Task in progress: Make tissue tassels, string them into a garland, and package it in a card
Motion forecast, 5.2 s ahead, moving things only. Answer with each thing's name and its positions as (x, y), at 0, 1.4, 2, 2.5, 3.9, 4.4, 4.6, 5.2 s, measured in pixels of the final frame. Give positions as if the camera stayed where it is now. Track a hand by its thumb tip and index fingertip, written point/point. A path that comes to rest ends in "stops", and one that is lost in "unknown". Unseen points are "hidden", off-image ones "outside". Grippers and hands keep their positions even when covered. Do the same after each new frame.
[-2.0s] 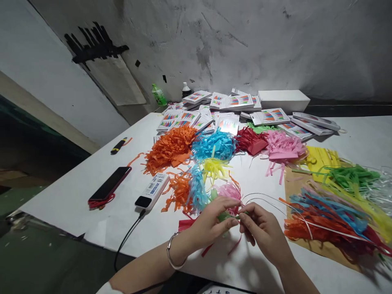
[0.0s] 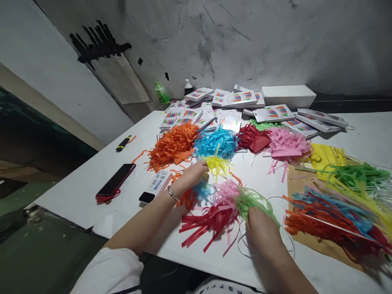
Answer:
light green tissue tassel: (253, 204) (261, 192) (261, 192) (261, 192) (272, 211) (273, 224) (273, 225) (294, 233)
yellow tissue tassel: (216, 166) (257, 225) (255, 223) (250, 227) (245, 210) (263, 206) (264, 206) (294, 211)
needle with white string: (248, 214) (264, 212) (262, 213) (260, 222) (233, 188) (232, 193) (231, 192) (198, 176)
left hand: (200, 173)/(208, 175) (252, 208)/(254, 207) (252, 209)/(254, 208) (255, 221)/(259, 221) (230, 182)/(228, 185) (229, 184)/(225, 185) (227, 184)/(223, 186) (188, 164)/(184, 165)
right hand: (254, 217)/(250, 220) (269, 219)/(261, 216) (269, 220)/(261, 218) (265, 221)/(264, 225) (284, 224)/(283, 229) (293, 221)/(288, 220) (293, 221)/(287, 219) (334, 225)/(327, 222)

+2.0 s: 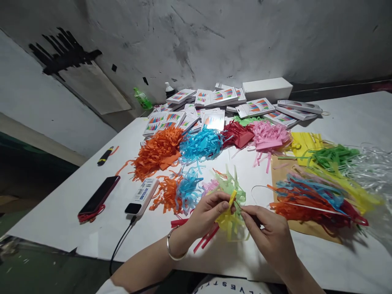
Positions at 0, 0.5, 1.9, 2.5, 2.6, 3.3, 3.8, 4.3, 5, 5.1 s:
light green tissue tassel: (230, 185) (230, 185) (249, 204) (251, 216) (251, 217) (277, 221) (297, 221) stops
yellow tissue tassel: (230, 219) (227, 223) (227, 207) (244, 200) (245, 200) (276, 199) (291, 195) stops
pink tissue tassel: (211, 187) (211, 187) (211, 187) (211, 187) (211, 187) (211, 187) (211, 187) (217, 197) (211, 197) (208, 201)
needle with white string: (240, 207) (240, 216) (212, 188) (212, 192) (212, 191) (178, 180) (229, 202) (253, 192) (257, 183) (255, 189)
left hand: (230, 205)/(233, 203) (235, 216)/(239, 216) (206, 182)/(206, 186) (206, 185)/(204, 186) (204, 184)/(202, 186) (166, 170)/(161, 172) (233, 207)/(235, 207) (218, 187)/(223, 188) (210, 179)/(212, 178) (212, 184)/(213, 184)
right hand: (246, 214)/(239, 213) (243, 215)/(245, 218) (265, 214)/(264, 219) (273, 210)/(269, 209) (273, 210)/(268, 209) (311, 207)/(306, 205) (233, 215)/(227, 209) (254, 199)/(252, 198) (264, 199)/(262, 199) (266, 201)/(263, 200)

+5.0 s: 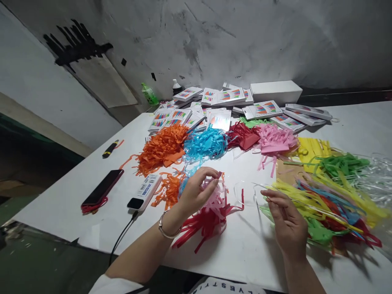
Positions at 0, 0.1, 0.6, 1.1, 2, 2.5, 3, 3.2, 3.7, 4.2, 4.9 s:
pink tissue tassel: (216, 198) (213, 203) (226, 240) (226, 240) (225, 236) (224, 229) (221, 231) (238, 224) (265, 211) stops
blue tissue tassel: (187, 181) (187, 181) (187, 181) (187, 181) (187, 181) (187, 181) (187, 181) (187, 181) (187, 181) (193, 191) (228, 237)
needle with white string: (263, 188) (261, 193) (242, 213) (245, 214) (243, 218) (239, 220) (238, 222) (214, 195) (233, 209) (245, 201) (244, 216)
left hand: (216, 180)/(218, 179) (218, 185)/(218, 185) (234, 211)/(233, 211) (233, 214)/(232, 215) (237, 220)/(236, 220) (241, 222)/(242, 217) (242, 219)/(238, 225) (208, 190)/(209, 195) (235, 209)/(235, 213) (201, 173)/(205, 174) (237, 213)/(236, 213)
right hand: (271, 205)/(268, 204) (273, 207)/(269, 206) (249, 223)/(242, 222) (250, 224)/(244, 223) (249, 227)/(243, 229) (242, 222)/(239, 224) (238, 227)/(236, 234) (269, 224)/(267, 221) (232, 212)/(230, 214) (246, 209)/(245, 209) (250, 227)/(245, 228)

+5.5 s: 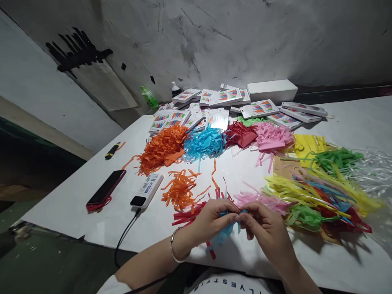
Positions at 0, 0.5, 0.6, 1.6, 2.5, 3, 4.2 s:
blue tissue tassel: (227, 228) (224, 230) (224, 230) (221, 227) (220, 230) (218, 231) (197, 198)
red tissue tassel: (192, 216) (192, 216) (192, 216) (192, 216) (192, 216) (192, 216) (224, 197)
needle with white string: (241, 213) (238, 212) (238, 212) (243, 203) (247, 209) (239, 211) (244, 201)
left hand: (242, 217)/(242, 221) (238, 209)/(236, 213) (236, 207)/(235, 211) (241, 210)/(240, 208) (240, 220)/(239, 220) (233, 206)/(235, 201) (227, 212)/(232, 208)
right hand: (242, 214)/(240, 213) (239, 214)/(236, 216) (240, 214)/(237, 216) (245, 209)/(243, 213) (243, 209)/(245, 220) (240, 213)/(238, 219) (249, 208)/(242, 205)

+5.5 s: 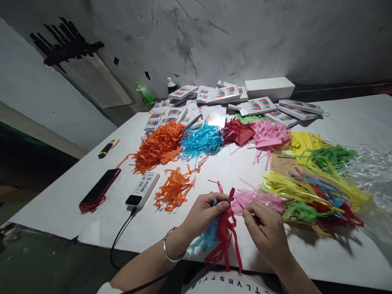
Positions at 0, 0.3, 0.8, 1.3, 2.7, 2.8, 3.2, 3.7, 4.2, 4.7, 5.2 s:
blue tissue tassel: (206, 236) (204, 238) (204, 238) (204, 239) (209, 233) (209, 233) (211, 232) (215, 233) (223, 233) (226, 236) (226, 236)
red tissue tassel: (225, 229) (220, 231) (220, 233) (221, 233) (242, 203) (246, 201) stops
orange tissue tassel: (175, 189) (175, 189) (175, 189) (175, 189) (175, 189) (175, 189) (175, 189) (175, 189) (175, 189) (178, 187) (206, 234)
needle with white string: (240, 204) (239, 208) (238, 212) (235, 212) (230, 208) (229, 209) (230, 209) (230, 209) (222, 203) (227, 195) (220, 207)
left hand: (231, 202)/(231, 201) (233, 212)/(236, 213) (231, 214)/(235, 217) (232, 207)/(232, 212) (230, 213)/(229, 184) (229, 219)/(227, 180) (230, 219)/(222, 177) (228, 204)/(227, 209) (222, 205)/(224, 202) (179, 183)/(181, 184) (211, 203)/(213, 205)
right hand: (247, 210)/(248, 225) (242, 210)/(242, 222) (240, 214)/(239, 223) (237, 213)/(234, 217) (235, 211)/(232, 221) (233, 211)/(231, 219) (230, 210)/(227, 214) (232, 211)/(228, 213) (229, 210)/(223, 207) (231, 203)/(228, 204) (226, 215)/(219, 215)

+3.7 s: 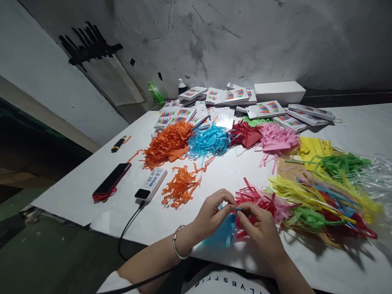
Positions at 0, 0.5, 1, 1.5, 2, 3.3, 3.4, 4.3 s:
blue tissue tassel: (222, 231) (230, 232) (232, 235) stops
orange tissue tassel: (182, 186) (182, 186) (185, 184) (212, 231) (217, 221) (218, 218) (218, 218) (224, 216)
needle with white string: (237, 209) (229, 203) (234, 195) (228, 206) (233, 207) (237, 205) stops
left hand: (236, 204)/(234, 208) (229, 204)/(231, 202) (187, 180)/(189, 181) (220, 201)/(221, 204) (224, 202)/(222, 201) (224, 203)/(223, 205) (224, 202)/(223, 205) (229, 214)/(231, 217)
right hand: (239, 211)/(234, 212) (236, 210)/(230, 206) (237, 203)/(234, 204) (234, 214)/(227, 213) (238, 216)/(234, 217) (242, 213)/(237, 215) (241, 212)/(237, 215) (237, 208)/(234, 204)

